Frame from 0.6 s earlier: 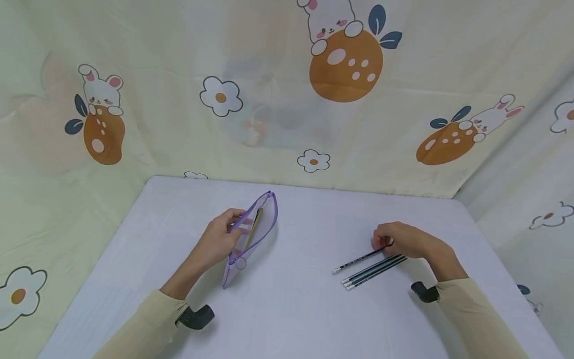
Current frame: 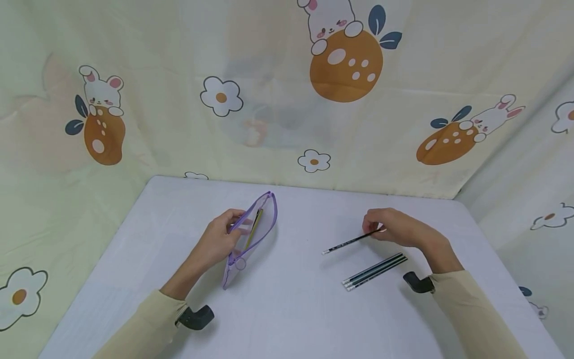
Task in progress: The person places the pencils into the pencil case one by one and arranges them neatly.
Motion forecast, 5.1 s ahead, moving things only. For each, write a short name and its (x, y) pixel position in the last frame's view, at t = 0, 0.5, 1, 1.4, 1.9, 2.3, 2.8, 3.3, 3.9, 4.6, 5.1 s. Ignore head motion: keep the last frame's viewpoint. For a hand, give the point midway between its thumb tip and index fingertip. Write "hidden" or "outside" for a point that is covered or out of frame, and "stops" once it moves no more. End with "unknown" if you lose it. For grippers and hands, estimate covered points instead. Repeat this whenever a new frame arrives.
black pencil with white lettering: (354, 239) (341, 230) (324, 224) (313, 220) (301, 216) (292, 217) (279, 218) (268, 222) (261, 228) (254, 230) (254, 230)
right hand: (375, 235) (362, 224) (348, 218) (336, 212) (325, 207) (316, 204) (307, 203) (297, 206) (287, 210) (281, 205) (305, 212)

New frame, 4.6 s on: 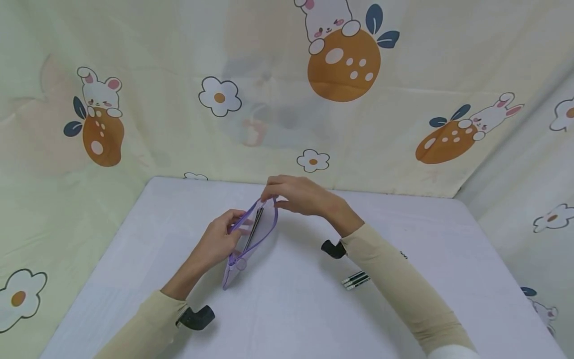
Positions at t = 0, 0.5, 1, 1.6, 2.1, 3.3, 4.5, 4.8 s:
dark blue pencil: (360, 274) (360, 274) (360, 274) (360, 274) (360, 274) (360, 274) (366, 264) (366, 264)
right hand: (280, 205) (304, 212) (328, 223) (349, 233) (364, 239) (387, 252) (391, 254) (392, 254)

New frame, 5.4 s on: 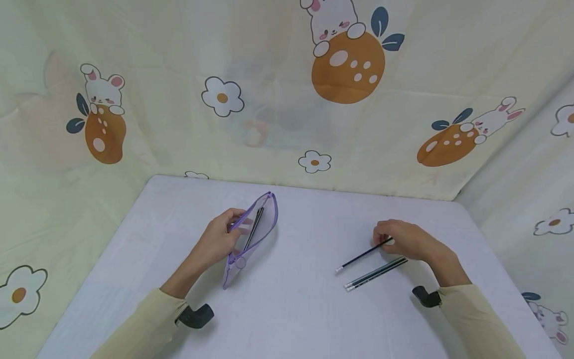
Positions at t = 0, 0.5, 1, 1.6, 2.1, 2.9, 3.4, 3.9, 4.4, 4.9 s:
dark blue pencil: (364, 254) (354, 246) (341, 237) (320, 218) (310, 216) (285, 216) (272, 218) (265, 221) (259, 228) (255, 230)
right hand: (386, 247) (375, 236) (365, 229) (346, 214) (333, 206) (310, 201) (298, 203) (290, 205) (279, 216) (286, 210)

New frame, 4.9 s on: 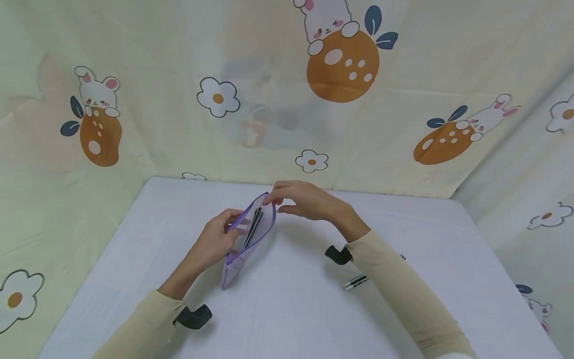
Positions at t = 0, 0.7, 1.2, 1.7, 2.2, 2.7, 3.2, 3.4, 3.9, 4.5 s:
teal pencil: (360, 278) (360, 278) (360, 278) (360, 278) (360, 278) (373, 264) (367, 263) (367, 263) (364, 247) (339, 230)
right hand: (283, 210) (321, 225) (347, 233) (373, 245) (388, 256) (392, 259) (391, 257) (392, 256) (387, 244) (363, 227)

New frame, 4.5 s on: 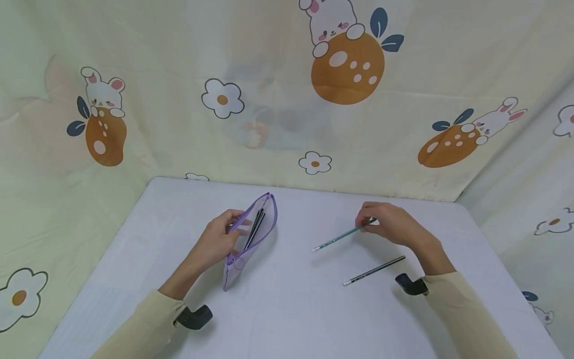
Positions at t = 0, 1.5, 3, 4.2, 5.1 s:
teal pencil: (344, 235) (286, 215) (259, 230) (255, 233) (255, 233)
right hand: (366, 229) (312, 205) (278, 220) (325, 224) (373, 249)

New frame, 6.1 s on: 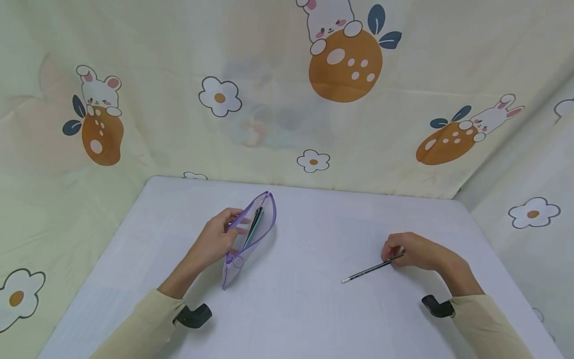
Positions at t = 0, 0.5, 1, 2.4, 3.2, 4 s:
black pencil with white lettering: (373, 268) (374, 269) (369, 259) (275, 219) (254, 229) hidden
left hand: (254, 220) (254, 220) (254, 220) (257, 221) (257, 221) (267, 224)
right hand: (394, 260) (396, 258) (389, 251) (304, 203) (275, 211) (314, 211)

